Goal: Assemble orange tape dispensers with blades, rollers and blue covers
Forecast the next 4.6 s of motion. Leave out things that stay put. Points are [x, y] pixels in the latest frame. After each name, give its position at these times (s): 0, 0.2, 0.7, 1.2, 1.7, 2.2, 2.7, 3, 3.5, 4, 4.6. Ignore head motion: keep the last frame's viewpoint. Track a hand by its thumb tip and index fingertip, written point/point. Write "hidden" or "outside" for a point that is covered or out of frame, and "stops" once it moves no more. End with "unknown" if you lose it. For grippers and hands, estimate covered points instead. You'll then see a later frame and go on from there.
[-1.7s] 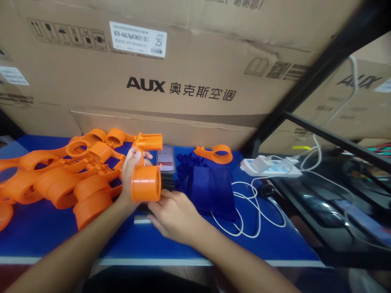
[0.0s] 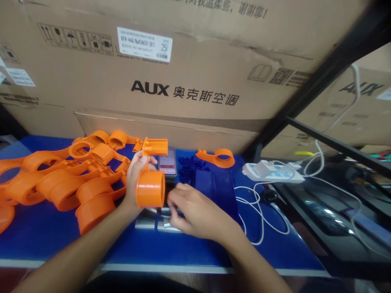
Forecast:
orange tape dispenser body: [150, 178] [151, 182] [161, 199] [156, 200] [157, 203] [158, 195] [159, 197] [163, 200] [150, 190] [158, 194] [165, 199]
silver metal blade: [166, 212] [183, 185] [194, 162] [191, 165] [189, 166] [181, 157] [181, 157] [176, 157] [157, 147] [163, 152] [168, 156]
black roller: hidden hidden hidden hidden hidden hidden hidden hidden hidden [170, 186] [183, 165]
left hand: [146, 154]/[150, 160] [148, 155]/[151, 160] [163, 165]/[163, 162] [163, 165]/[163, 167] [166, 168]/[165, 165] [160, 164]/[158, 159] [161, 165]/[160, 163] [166, 167]/[164, 164] [152, 157]/[153, 162] unknown
right hand: [175, 209]/[172, 211] [187, 183]/[184, 186] [197, 163]/[195, 158] [194, 167]/[191, 161] [192, 169]/[188, 162] [197, 165]/[192, 158] [200, 165]/[191, 159] [197, 167]/[187, 161] [188, 172]/[182, 169] [173, 192]/[172, 190] [190, 172]/[189, 168]

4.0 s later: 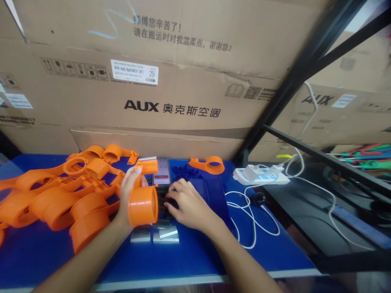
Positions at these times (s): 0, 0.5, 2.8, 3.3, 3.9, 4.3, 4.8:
orange tape dispenser body: [151, 205] [159, 209] hidden [154, 202] [162, 214] stops
black roller: [164, 196] [174, 174] hidden [157, 166] [158, 177] stops
small blue end cap: hidden hidden hidden [182, 179] [172, 178] [168, 177] [169, 178]
right hand: [167, 202]/[166, 200] [180, 181]/[179, 177] [181, 174]/[179, 174] [175, 178]/[177, 176] [173, 181]/[175, 180] [173, 185]/[167, 175] [174, 186]/[167, 174]

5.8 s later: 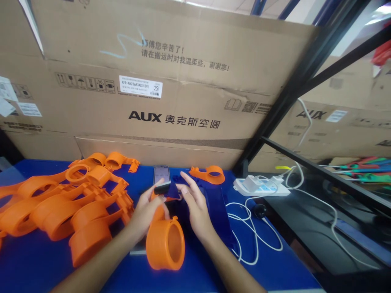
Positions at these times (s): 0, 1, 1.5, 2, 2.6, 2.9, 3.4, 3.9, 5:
orange tape dispenser body: [164, 233] [163, 237] [161, 223] [160, 228] [158, 223] [163, 218] [168, 206] [164, 201] [166, 186]
small blue end cap: [173, 191] [167, 196] [160, 185] [161, 187] [153, 184] [152, 183] [151, 183] [145, 191] hidden
blue plastic cover: hidden hidden hidden [208, 187] [169, 192] [176, 188] [175, 190] [174, 194] [171, 198]
left hand: [166, 193]/[162, 180] [174, 198]/[175, 185] [159, 183]/[166, 183] [162, 186]/[169, 182] [154, 181]/[166, 177] [155, 184]/[160, 175] [156, 185]/[155, 171] [152, 191]/[151, 169] [159, 189]/[148, 178]
right hand: [183, 187]/[180, 173] [173, 192]/[176, 191] [202, 187]/[204, 180] [201, 182]/[198, 178] [169, 202]/[165, 185] [175, 195]/[173, 180] [175, 195]/[171, 183] [170, 204]/[173, 185] [171, 208]/[175, 185]

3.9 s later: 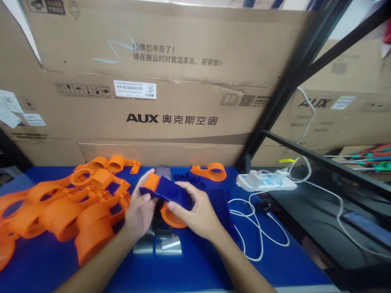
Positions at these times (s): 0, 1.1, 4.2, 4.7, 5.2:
orange tape dispenser body: [164, 200] [164, 185] [138, 176] stops
orange tape dispenser body: [98, 236] [98, 236] [95, 252] [109, 247] [126, 241]
left hand: [150, 191]/[150, 169] [157, 188]/[147, 179] [122, 221]/[124, 205] unknown
right hand: [169, 202]/[171, 184] [170, 206]/[172, 183] [178, 192]/[189, 209] [178, 192]/[189, 209] [172, 196]/[166, 192]

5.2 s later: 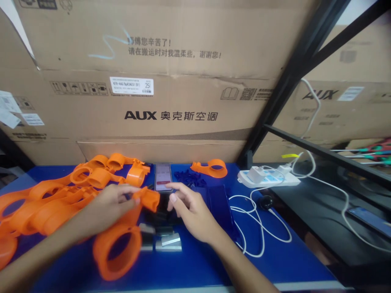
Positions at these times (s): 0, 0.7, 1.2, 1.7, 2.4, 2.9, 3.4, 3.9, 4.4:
orange tape dispenser body: [122, 238] [148, 208] [140, 208] [145, 216] [152, 229] [150, 229] [152, 234] [154, 232] [152, 225]
silver metal blade: [170, 238] [170, 238] [166, 239] [171, 205] [179, 183] [180, 182] [177, 185] [177, 184] [170, 178]
left hand: [139, 198]/[145, 193] [151, 177]/[158, 188] [139, 174]/[150, 190] unknown
right hand: [171, 194]/[165, 189] [176, 185]/[170, 187] [173, 243]/[174, 242] [178, 209]/[177, 212] [179, 185]/[179, 181] [180, 184]/[179, 179] [179, 186]/[176, 185] [176, 187]/[177, 178] [182, 183]/[179, 180]

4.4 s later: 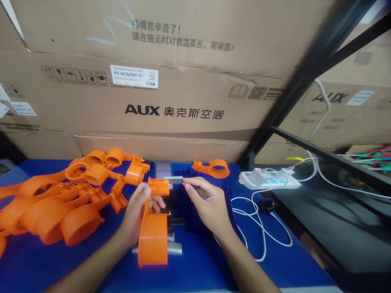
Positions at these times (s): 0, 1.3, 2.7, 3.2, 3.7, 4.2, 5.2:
orange tape dispenser body: [153, 228] hidden [147, 226] [159, 232] [159, 234] [149, 236] [152, 240]
silver metal blade: [173, 179] hidden [158, 179] [164, 182] [165, 183] [156, 184] [160, 188]
black roller: hidden [165, 208] [174, 185] [170, 187] [168, 188] [156, 189] [161, 193]
right hand: [186, 184]/[183, 181] [174, 208]/[172, 207] [181, 190]/[179, 183] [178, 192]/[174, 185] [177, 195]/[172, 188] [181, 194]/[176, 184] [177, 205]/[176, 200]

